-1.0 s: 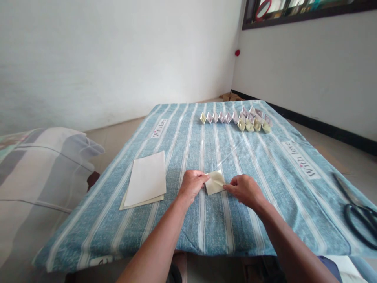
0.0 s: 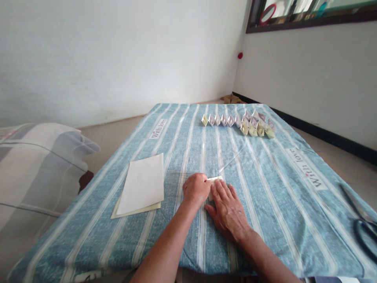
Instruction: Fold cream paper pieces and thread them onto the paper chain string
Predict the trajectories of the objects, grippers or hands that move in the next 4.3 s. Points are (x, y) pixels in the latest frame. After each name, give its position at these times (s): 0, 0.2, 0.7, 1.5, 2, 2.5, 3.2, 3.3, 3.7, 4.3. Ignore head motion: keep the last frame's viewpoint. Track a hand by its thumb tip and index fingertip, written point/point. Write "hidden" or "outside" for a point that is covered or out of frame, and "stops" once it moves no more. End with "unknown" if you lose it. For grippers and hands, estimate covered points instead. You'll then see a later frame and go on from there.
left hand: (209, 181)/(210, 185) (206, 181)/(206, 186) (211, 196)/(218, 186) (209, 197)/(219, 187) stops
right hand: (209, 204)/(210, 186) (207, 204)/(211, 187) (210, 202)/(209, 184) (217, 195)/(214, 182) (209, 199)/(210, 180) (212, 195)/(214, 180) (210, 195)/(212, 180) (211, 194)/(213, 179) (217, 195)/(219, 180) (218, 204)/(222, 184)

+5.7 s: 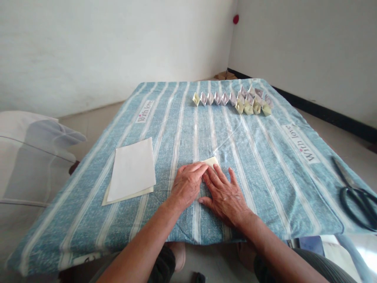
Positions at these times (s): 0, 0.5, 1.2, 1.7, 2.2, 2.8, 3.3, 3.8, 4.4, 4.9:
left hand: (202, 173)/(211, 167) (203, 176)/(210, 169) (205, 178)/(210, 171) (203, 177)/(211, 172) (203, 178)/(210, 171) (204, 178)/(210, 172) (204, 179)/(209, 170) (203, 179)/(210, 170) (203, 178)/(209, 172) (199, 165)/(204, 157)
right hand: (198, 199)/(202, 172) (203, 201)/(207, 178) (203, 200)/(208, 179) (207, 198)/(215, 179) (207, 197)/(217, 176) (210, 193)/(219, 174) (203, 192)/(208, 168) (207, 187)/(214, 166) (213, 181)/(220, 162) (222, 177)/(223, 169)

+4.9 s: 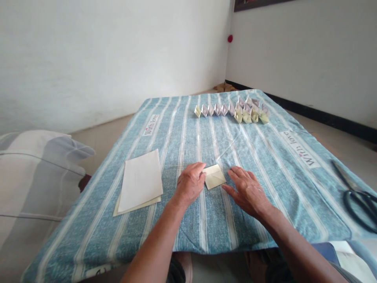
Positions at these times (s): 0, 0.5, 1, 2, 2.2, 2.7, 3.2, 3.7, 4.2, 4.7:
small folded cream paper: (214, 177) (217, 180) (214, 176) (218, 181) (218, 181) (220, 180) (225, 181) (225, 183) stops
left hand: (204, 173)/(208, 166) (209, 172)/(211, 166) (206, 170)/(203, 165) (209, 184)/(213, 176) (211, 185)/(216, 179) (215, 187)/(220, 184) (221, 186)/(223, 191) (223, 187)/(224, 191) (223, 186)/(223, 192) (222, 182)/(224, 190)
right hand: (226, 184)/(227, 176) (233, 185)/(232, 179) (230, 187)/(231, 180) (227, 189)/(225, 187) (228, 186)/(225, 184) (231, 184)/(227, 189) (233, 185)/(231, 191) (234, 187)/(232, 193) (235, 187)/(233, 190) (237, 185)/(234, 188)

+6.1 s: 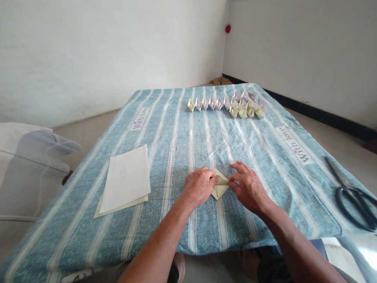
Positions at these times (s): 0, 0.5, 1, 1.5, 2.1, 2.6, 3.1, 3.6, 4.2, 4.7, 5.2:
left hand: (215, 177)/(211, 187) (215, 177)/(211, 186) (215, 177)/(213, 186) (210, 185)/(214, 181) (203, 184)/(206, 188) (203, 183)/(204, 190) (206, 189)/(210, 191) (234, 216)/(225, 190) stops
right hand: (232, 181)/(229, 186) (221, 176)/(219, 179) (217, 175)/(215, 175) (219, 175)/(217, 178) (219, 173)/(218, 178) stops

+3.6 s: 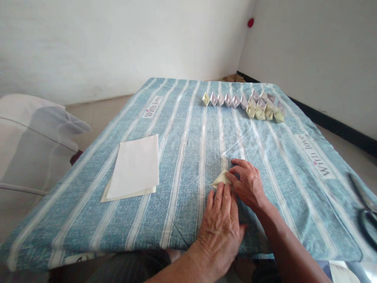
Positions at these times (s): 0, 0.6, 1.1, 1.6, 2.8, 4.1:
left hand: (242, 221)/(236, 191) (246, 223)/(233, 191) (246, 223)/(234, 191) (244, 222)/(233, 190) (243, 221)/(233, 189) (243, 219)/(232, 182)

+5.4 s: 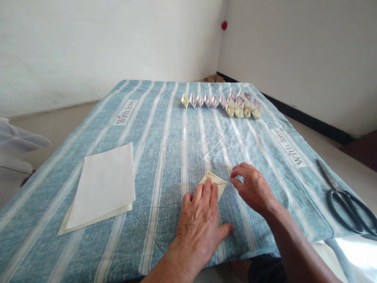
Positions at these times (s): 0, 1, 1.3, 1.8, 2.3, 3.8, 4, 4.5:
right hand: (232, 178)/(230, 181) (229, 194)/(220, 188) (228, 194)/(220, 189) (228, 195)/(220, 188) (227, 193)/(222, 187) (227, 190)/(218, 186) (225, 191)/(216, 191) (222, 193)/(214, 192)

